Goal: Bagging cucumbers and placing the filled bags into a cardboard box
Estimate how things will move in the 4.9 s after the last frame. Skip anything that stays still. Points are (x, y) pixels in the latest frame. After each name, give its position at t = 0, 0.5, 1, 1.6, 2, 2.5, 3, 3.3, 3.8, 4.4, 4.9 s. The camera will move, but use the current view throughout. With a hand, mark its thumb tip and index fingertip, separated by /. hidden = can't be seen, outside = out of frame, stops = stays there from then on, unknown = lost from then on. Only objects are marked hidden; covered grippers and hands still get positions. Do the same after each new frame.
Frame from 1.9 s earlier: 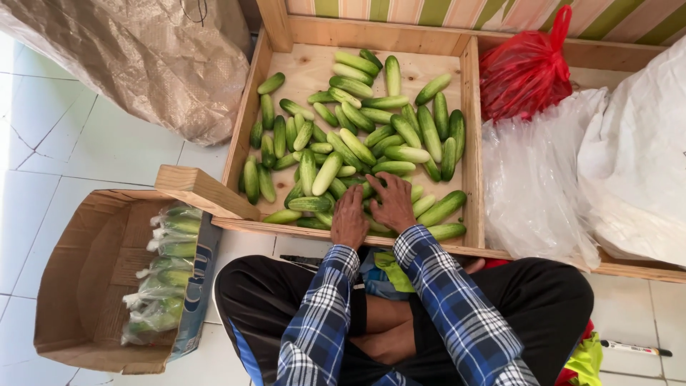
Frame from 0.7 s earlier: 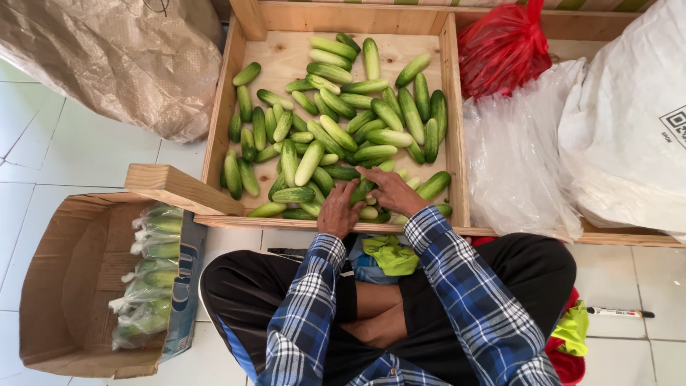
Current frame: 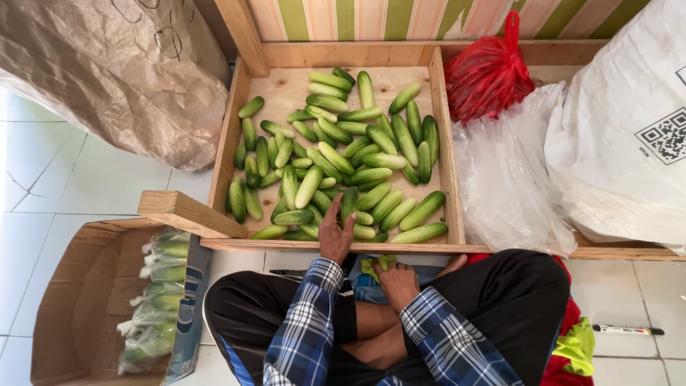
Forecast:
green cucumber: (349, 205) (339, 229) (388, 261) (388, 254) (391, 257) (394, 266) (386, 251) (393, 273) (392, 253) (397, 269) (390, 253)
lime green wiping cloth: (377, 265) (402, 251) (407, 247) (396, 257) (414, 253) (417, 239) (383, 277) (405, 234) (384, 282) (418, 252) (408, 267)
left hand: (353, 213)/(341, 192) (329, 221)/(331, 208) (379, 246)/(385, 226) (382, 256)/(381, 229) (389, 249)/(388, 230) (382, 250)/(396, 232) (365, 245)/(388, 233) (378, 248)/(390, 234) (376, 244)/(384, 239) (395, 252)/(403, 238) (379, 241)/(386, 231)
right hand: (382, 279)/(376, 264) (400, 256)/(410, 234) (409, 249)/(403, 232) (395, 275)/(392, 254) (409, 256)/(416, 237) (416, 241)/(416, 223) (385, 297)/(381, 278) (408, 247)/(407, 225) (392, 300)/(386, 282) (418, 254)/(427, 234) (406, 259)/(407, 246)

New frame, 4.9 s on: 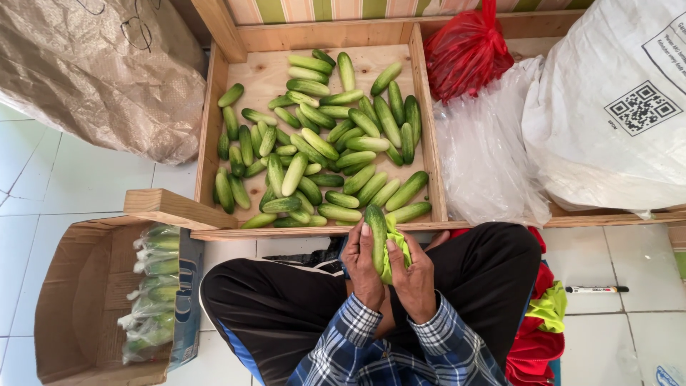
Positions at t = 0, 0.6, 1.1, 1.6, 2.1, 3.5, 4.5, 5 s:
green cucumber: (376, 238) (362, 228) (357, 229) (372, 226) (443, 203) (450, 193) (450, 187) (455, 179)
lime green wiping cloth: (396, 249) (391, 250) (376, 257) (366, 249) stops
left hand: (365, 228)/(372, 218) (351, 216)/(358, 210) (347, 218)/(351, 210) (365, 212)/(371, 207) (446, 189)/(444, 184) (455, 178)/(451, 181) (454, 173)/(452, 177) (459, 167)/(458, 170)
right hand: (391, 244)/(392, 231) (387, 249)/(392, 231) (377, 262)/(371, 245) (404, 230)/(400, 225) (495, 170)/(506, 164) (474, 165)/(479, 154) (523, 150)/(518, 143) (475, 169)/(489, 159)

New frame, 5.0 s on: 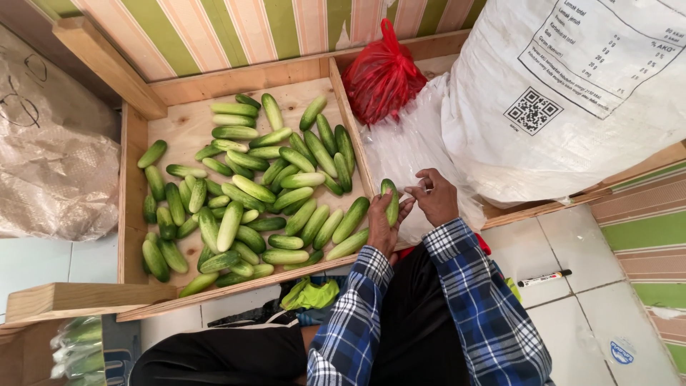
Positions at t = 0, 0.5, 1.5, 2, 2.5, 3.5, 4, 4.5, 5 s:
green cucumber: (390, 202) (391, 205) (284, 223) (303, 237) (304, 245) (296, 225) (318, 225) (307, 226) (312, 219)
small clear plastic bag: (413, 191) (440, 173) (293, 213) (316, 223) (321, 222) (295, 196) (277, 219) (267, 216) (275, 223)
left hand: (391, 190)/(392, 193) (390, 192)/(390, 197) (278, 212)/(282, 208) (306, 233)/(306, 216) (309, 244)/(306, 224) (305, 224)/(285, 205) (262, 216)/(258, 213) (259, 219)/(258, 219) (258, 224)/(262, 225)
right hand: (406, 189)/(416, 178) (453, 166)/(456, 161) (320, 257)/(315, 252) (320, 217)/(319, 200) (328, 202)/(328, 195) (283, 222)/(286, 218) (322, 216)/(324, 199) (313, 225)/(312, 207) (321, 219)/(323, 200)

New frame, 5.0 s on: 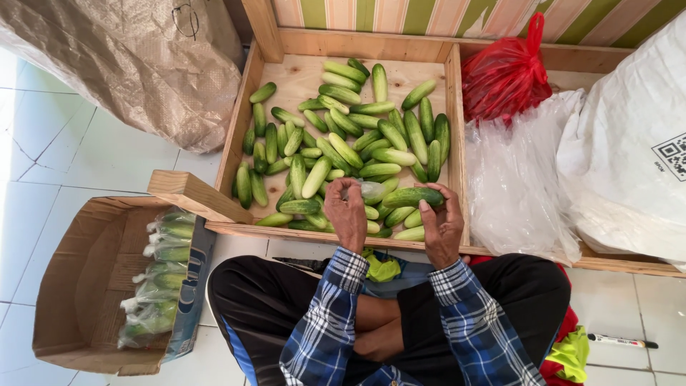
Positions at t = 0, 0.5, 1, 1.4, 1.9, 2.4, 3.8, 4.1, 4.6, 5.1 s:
green cucumber: (413, 198) (424, 197) (415, 193) (396, 199) (385, 223) (384, 220) (401, 225) stops
small clear plastic bag: (370, 192) (374, 191) (379, 192) (356, 200) (386, 217) (384, 212) (405, 218) stops
left hand: (354, 188)/(357, 190) (356, 186)/(362, 185) (372, 189)/(382, 178) (393, 193)/(404, 185) (380, 186)/(394, 190) (383, 208)/(380, 190) (394, 206)/(394, 198) (389, 199)/(394, 193) (407, 212)/(399, 196) (407, 195)/(400, 196)
right hand: (422, 202)/(429, 184) (438, 203)/(447, 186) (419, 203)/(435, 183) (402, 208)/(417, 189) (394, 212)/(403, 199) (404, 204)/(406, 205) (426, 206)/(433, 198) (425, 205)/(431, 197) (422, 204)/(426, 196) (416, 202)/(422, 196)

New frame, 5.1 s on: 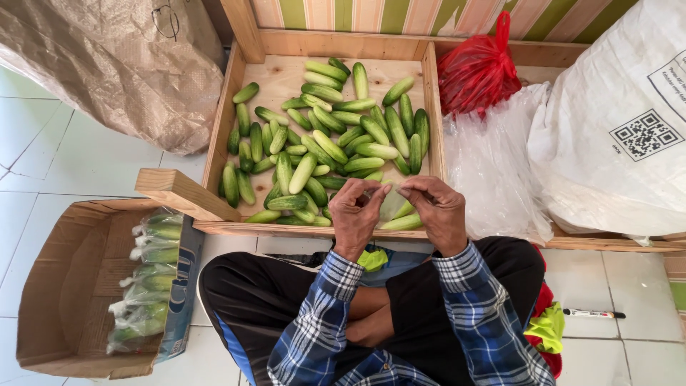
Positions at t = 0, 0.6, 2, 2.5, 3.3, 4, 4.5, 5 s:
green cucumber: (388, 210) (382, 222) (393, 230) (372, 246) (370, 250) (384, 248) (372, 241) (372, 181)
small clear plastic bag: (390, 204) (382, 219) (393, 228) (374, 242) (373, 243) (386, 240) (374, 235) (374, 177)
left hand: (389, 184)/(382, 184) (396, 200)/(382, 187) (402, 214)/(399, 202) (400, 225)/(396, 183) (389, 218)/(390, 218) (391, 203)/(393, 202) (397, 209)/(399, 207) (336, 186)/(346, 187)
right hand: (398, 190)/(404, 184) (393, 211)/(395, 193) (404, 210)/(409, 205) (387, 227)/(387, 207) (385, 223)/(387, 199) (404, 209)/(403, 190) (392, 209)/(395, 201) (383, 163)/(386, 158)

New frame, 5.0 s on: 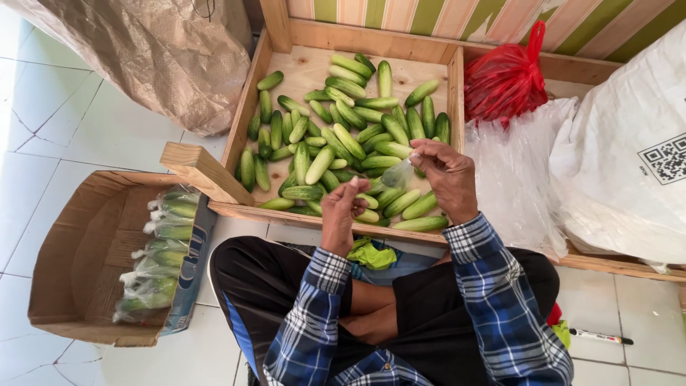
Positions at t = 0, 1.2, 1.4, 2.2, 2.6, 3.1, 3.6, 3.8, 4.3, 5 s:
green cucumber: (394, 176) (390, 202) (390, 202) (389, 205) (386, 190) (375, 191) (371, 191) (389, 196) (370, 219) (372, 226)
small clear plastic bag: (398, 173) (388, 205) (388, 205) (389, 206) (385, 193) (375, 193) (370, 193) (387, 198) (367, 215) (369, 222)
left hand: (357, 178)/(367, 180) (382, 219)/(389, 226) (383, 215)/(388, 220) (383, 215)/(385, 213) (375, 212)/(374, 203) (368, 213)/(368, 210) (367, 209)/(367, 202) (364, 220)/(376, 212) (356, 215)/(357, 208) (360, 221)/(360, 216)
right hand: (408, 159)/(411, 154) (387, 240)/(384, 237) (389, 236)/(388, 233) (391, 228)/(389, 227) (388, 224)/(381, 221) (377, 230)/(371, 225) (377, 227)/(371, 225) (383, 216)/(379, 216) (371, 210)/(368, 211) (364, 210)/(368, 208)

